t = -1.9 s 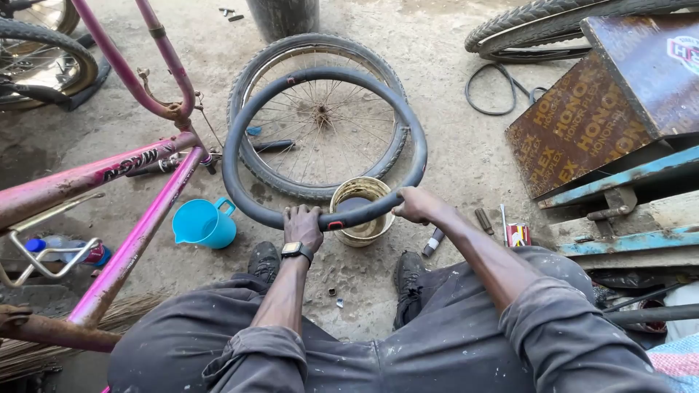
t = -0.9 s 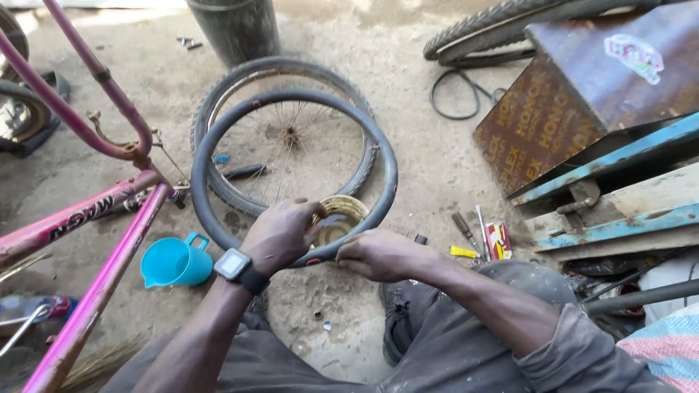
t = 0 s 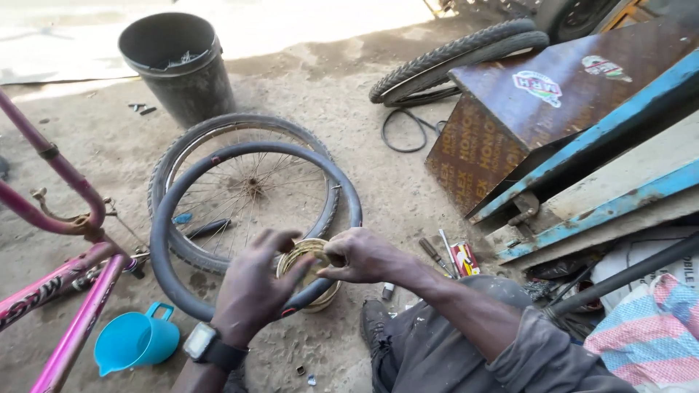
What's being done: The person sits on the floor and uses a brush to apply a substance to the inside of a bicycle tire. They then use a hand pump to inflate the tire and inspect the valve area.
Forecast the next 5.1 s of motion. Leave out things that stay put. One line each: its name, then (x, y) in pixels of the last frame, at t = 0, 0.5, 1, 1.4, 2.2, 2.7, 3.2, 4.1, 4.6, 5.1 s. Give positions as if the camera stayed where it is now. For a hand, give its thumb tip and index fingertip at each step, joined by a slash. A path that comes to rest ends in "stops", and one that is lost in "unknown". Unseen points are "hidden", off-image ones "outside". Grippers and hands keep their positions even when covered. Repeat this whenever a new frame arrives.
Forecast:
beige floor pump with grey handle and hose: hidden hidden hidden outside outside outside (620, 247) (527, 200) (508, 211) (461, 237)
left hand: (312, 262)/(300, 236) (303, 242)/(294, 234) (409, 353)/(390, 370) outside outside outside (373, 255)/(370, 257) (300, 284)/(293, 288) (355, 278)/(353, 253) (361, 286)/(360, 272)
right hand: (324, 271)/(346, 266) (313, 253)/(332, 259) (461, 381)/(467, 388) outside outside outside (612, 230)/(622, 233) (536, 153)/(542, 160) (510, 175)/(515, 179) (448, 224)/(448, 227)

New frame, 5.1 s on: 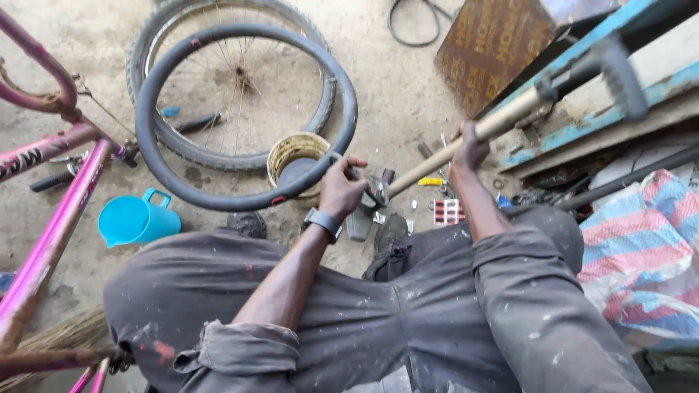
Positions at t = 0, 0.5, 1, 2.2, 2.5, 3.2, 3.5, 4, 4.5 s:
beige floor pump with grey handle and hose: (475, 136) (489, 135) (427, 161) (417, 155) (427, 166) (442, 164) stops
left hand: (365, 179)/(365, 166) (367, 177)/(368, 161) (357, 187)/(347, 178) (341, 172)/(338, 175) (342, 170)/(345, 167) (318, 175)/(316, 170) (119, 322)/(130, 292) (114, 336)/(140, 303) outside/(556, 262)
right hand: (463, 123)/(463, 128) (485, 114)/(488, 117) (407, 170)/(413, 158) (401, 165)/(395, 143) (394, 158)/(406, 154) (325, 226)/(335, 219) (215, 307)/(185, 302) (161, 392)/(122, 357) (545, 275)/(583, 269)

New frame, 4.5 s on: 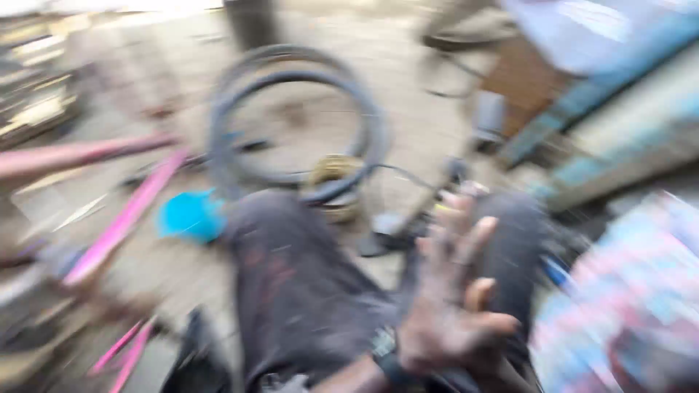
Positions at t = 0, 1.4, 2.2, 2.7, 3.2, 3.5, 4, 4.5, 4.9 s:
thin whitish strip: hidden hidden hidden hidden outside (592, 205) (445, 151) (402, 175) (403, 175)
left hand: (506, 329)/(492, 229) (653, 339)/(650, 339) unknown
right hand: (522, 269)/(551, 259) outside/(689, 375) outside outside outside/(672, 359) (593, 302)/(577, 264) (443, 165)/(418, 176) (456, 178)/(448, 175) (401, 183)/(388, 192)

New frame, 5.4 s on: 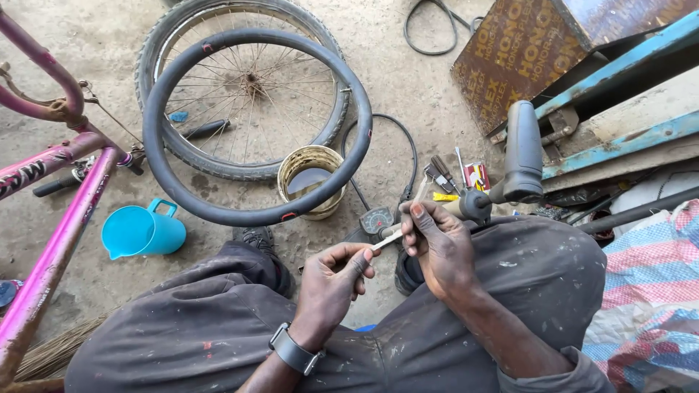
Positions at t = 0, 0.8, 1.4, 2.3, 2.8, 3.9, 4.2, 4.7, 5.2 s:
dark grey inflated inner tube: (258, 127) (258, 127) (278, 85) (313, 157) (203, 221) (162, 222) (150, 234) (105, 273) (123, 264)
thin whitish strip: (393, 237) (356, 242) (367, 268) (359, 205) (338, 209) (315, 184) (306, 174) (291, 206) (295, 211)
left hand: (368, 255)/(376, 253) (331, 177)/(323, 173) (348, 151)/(346, 150) (308, 168)/(310, 153) (282, 240)/(294, 216) (331, 193)/(332, 192) (323, 207)/(309, 194) (317, 220)/(311, 220) (289, 207)/(289, 202)
right hand: (417, 209)/(406, 207) (366, 248)/(352, 234) (379, 279)/(366, 264) (364, 206)/(363, 191) (367, 158)/(351, 181) (327, 219)/(339, 232) (324, 176)/(305, 160) (299, 202)/(292, 199) (293, 211)/(288, 209)

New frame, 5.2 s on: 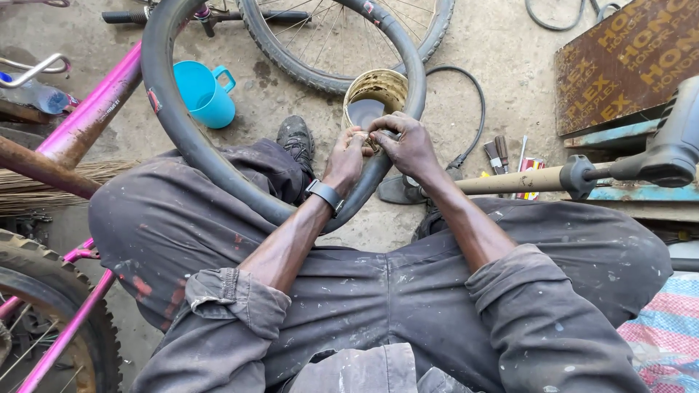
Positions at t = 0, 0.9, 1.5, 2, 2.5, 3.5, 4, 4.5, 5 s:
dark grey inflated inner tube: (284, 100) (288, 105) (290, 105) (290, 103) (285, 105) (297, 103) (292, 107) (297, 105) (301, 104)
thin whitish strip: (369, 139) (371, 148) (374, 140) (379, 150) (376, 142) (378, 148) (379, 145) (385, 148) (391, 151)
left hand: (363, 133)/(361, 129) (365, 148)/(375, 159) (364, 149)/(371, 158) (372, 153)/(376, 163) (379, 150)/(378, 153) (387, 158)/(381, 162) (388, 157)/(383, 161) (394, 163)/(387, 167) (394, 167)/(388, 170)
right hand: (372, 137)/(369, 133) (374, 145)/(365, 143) (376, 136)/(372, 127) (384, 136)/(378, 138) (387, 138)/(383, 140) (377, 141)/(374, 140) (392, 148)/(389, 146) (381, 145)/(379, 148) (397, 150)/(397, 152)

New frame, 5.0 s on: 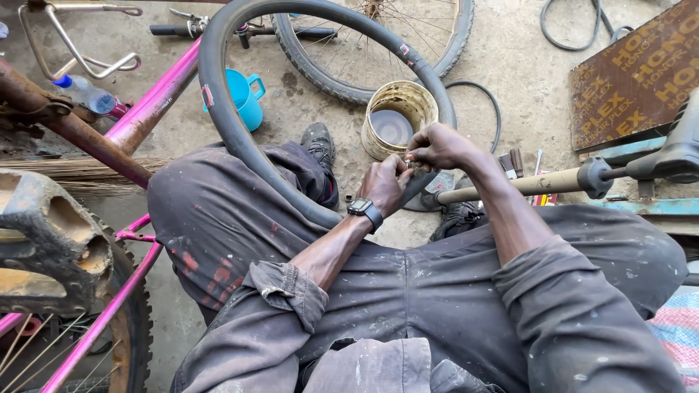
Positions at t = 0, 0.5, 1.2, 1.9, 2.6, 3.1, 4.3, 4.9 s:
dark grey inflated inner tube: (327, 111) (325, 112) (326, 112) (344, 116) (340, 122) (359, 106) (358, 130) (347, 128)
thin whitish strip: (407, 159) (409, 163) (413, 168) (417, 173) (427, 179) (450, 182) (441, 185) (417, 174)
left hand: (410, 174)/(404, 177) (410, 171)/(406, 175) (405, 188)/(397, 189) (419, 180)/(413, 184) (421, 177)/(422, 180) (451, 171)/(452, 174) (439, 171)/(441, 175) (413, 158)/(417, 165)
right hand: (413, 158)/(412, 160) (418, 167)/(415, 167) (396, 166)/(390, 172) (423, 178)/(421, 177) (431, 192)/(431, 188) (498, 225)/(504, 230) outside (448, 130)/(442, 97)

